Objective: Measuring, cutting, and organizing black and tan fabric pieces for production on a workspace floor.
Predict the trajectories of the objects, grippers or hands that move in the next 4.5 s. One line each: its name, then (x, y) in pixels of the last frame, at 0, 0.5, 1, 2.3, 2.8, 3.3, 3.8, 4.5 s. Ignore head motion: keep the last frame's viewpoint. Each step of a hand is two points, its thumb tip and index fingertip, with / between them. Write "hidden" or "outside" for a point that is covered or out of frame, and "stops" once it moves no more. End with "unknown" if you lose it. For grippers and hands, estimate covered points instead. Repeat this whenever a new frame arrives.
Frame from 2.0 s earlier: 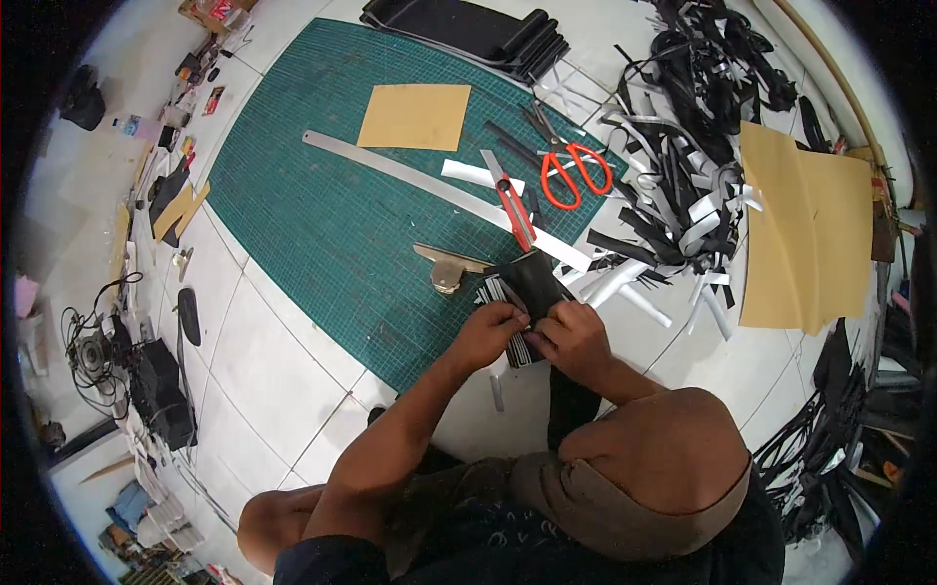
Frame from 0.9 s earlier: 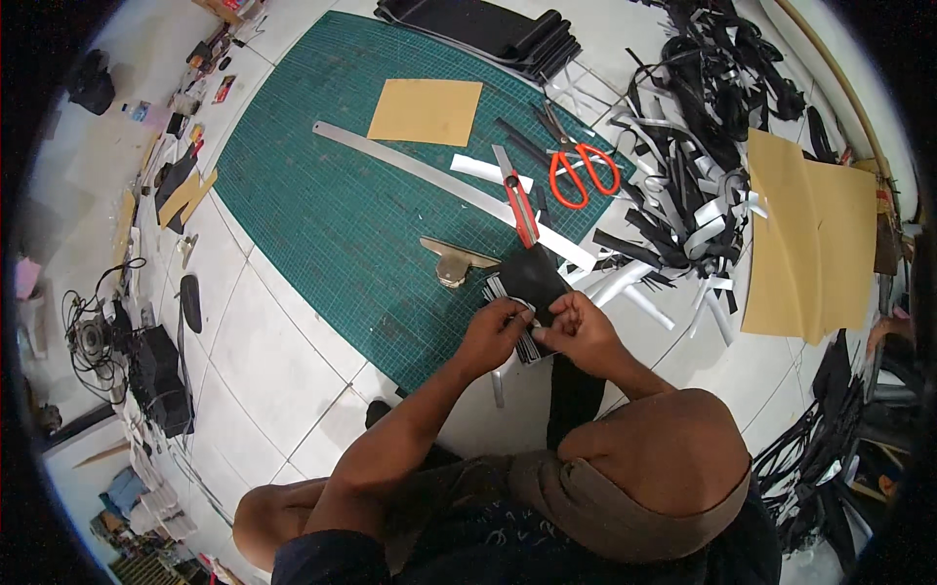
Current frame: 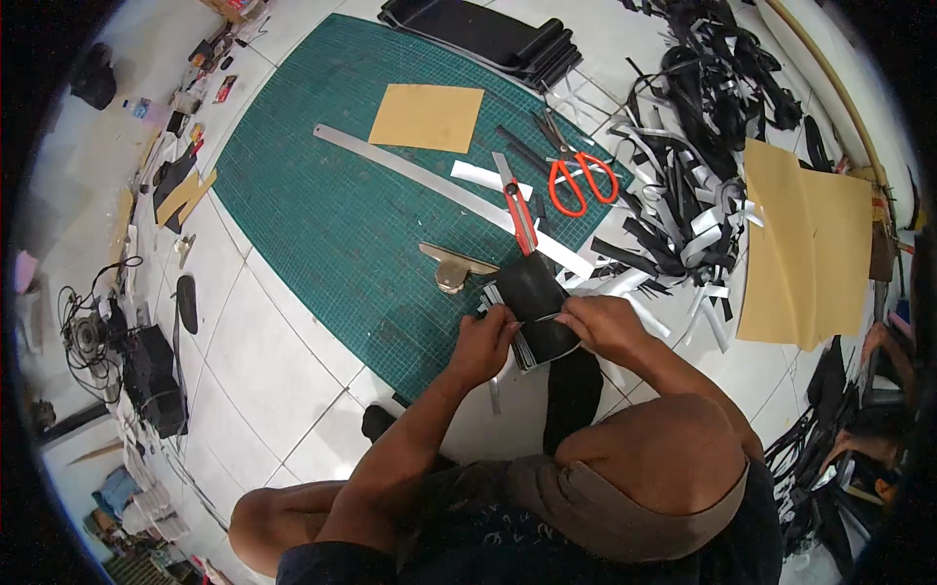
rolled bundle of black fabric with white edges: (530, 310) (532, 312) (535, 299) (538, 296) (547, 298) (550, 298) (555, 324) (519, 324)
left hand: (514, 325)/(508, 319) (514, 322)/(509, 320) (546, 301)/(543, 314) (536, 303)/(537, 301) (532, 302)/(529, 302) (543, 305)/(515, 280) (549, 344)/(537, 281) (544, 343)/(545, 299)
right hand: (561, 322)/(572, 314) (571, 335)/(580, 331) (550, 350)/(551, 344) (554, 303)/(561, 289) (575, 320)/(577, 311) (573, 309)/(587, 298) (564, 349)/(586, 292) (522, 386)/(514, 287)

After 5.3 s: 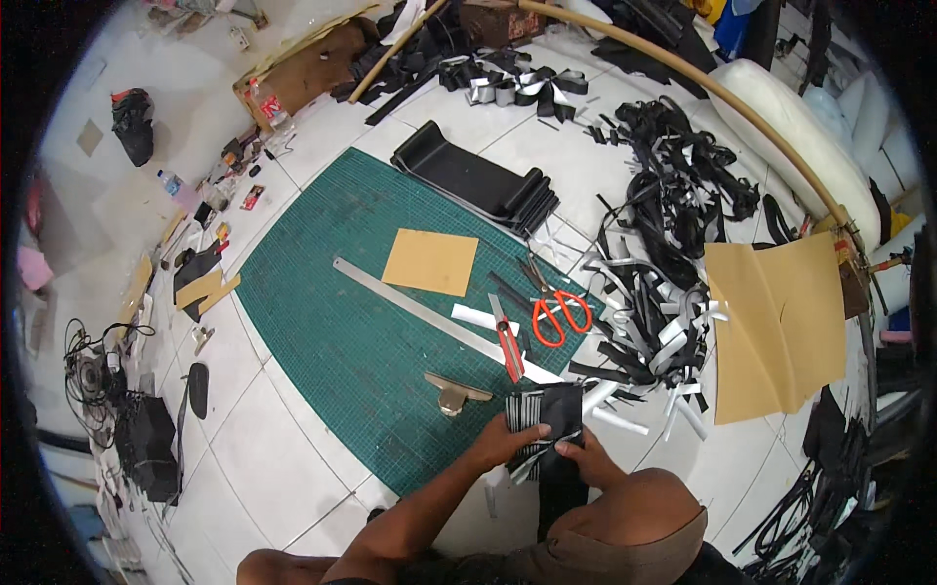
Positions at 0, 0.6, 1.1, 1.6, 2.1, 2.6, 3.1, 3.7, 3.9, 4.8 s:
rolled bundle of black fabric with white edges: (546, 421) (549, 366) (467, 100) stops
left hand: (545, 426)/(537, 424) (381, 391)/(375, 393) (394, 415)/(386, 413) (286, 410)/(277, 397) (355, 357)/(348, 346) (317, 370)/(312, 366) (282, 425)/(274, 422) (397, 287)/(393, 285) (448, 249)/(448, 251) (480, 201)/(493, 208)
right hand: (558, 444)/(555, 422) (562, 368)/(559, 365) (486, 149)/(498, 154) (490, 299)/(496, 283) (514, 162)/(533, 140) (525, 189)/(572, 197) (534, 174)/(587, 200) (527, 194)/(570, 212) (537, 200)/(570, 209) (515, 208)/(522, 204)

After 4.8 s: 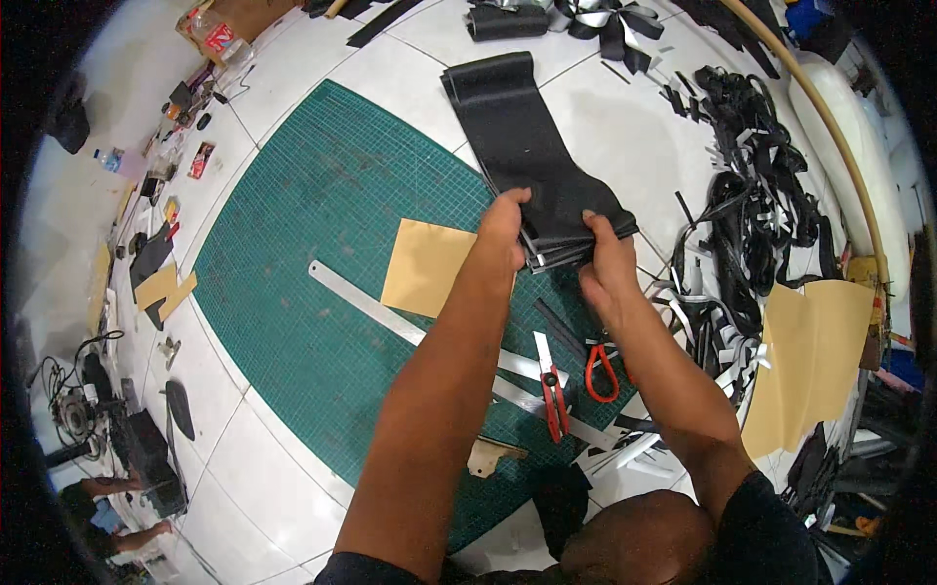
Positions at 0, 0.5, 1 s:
stack of long black fabric sheets: (527, 161) (497, 169) (353, 332)
left hand: (527, 182)/(541, 189) (475, 184)/(481, 191) (315, 392)/(316, 373)
right hand: (586, 213)/(591, 201) (522, 298)/(539, 282) (507, 266)/(494, 220)

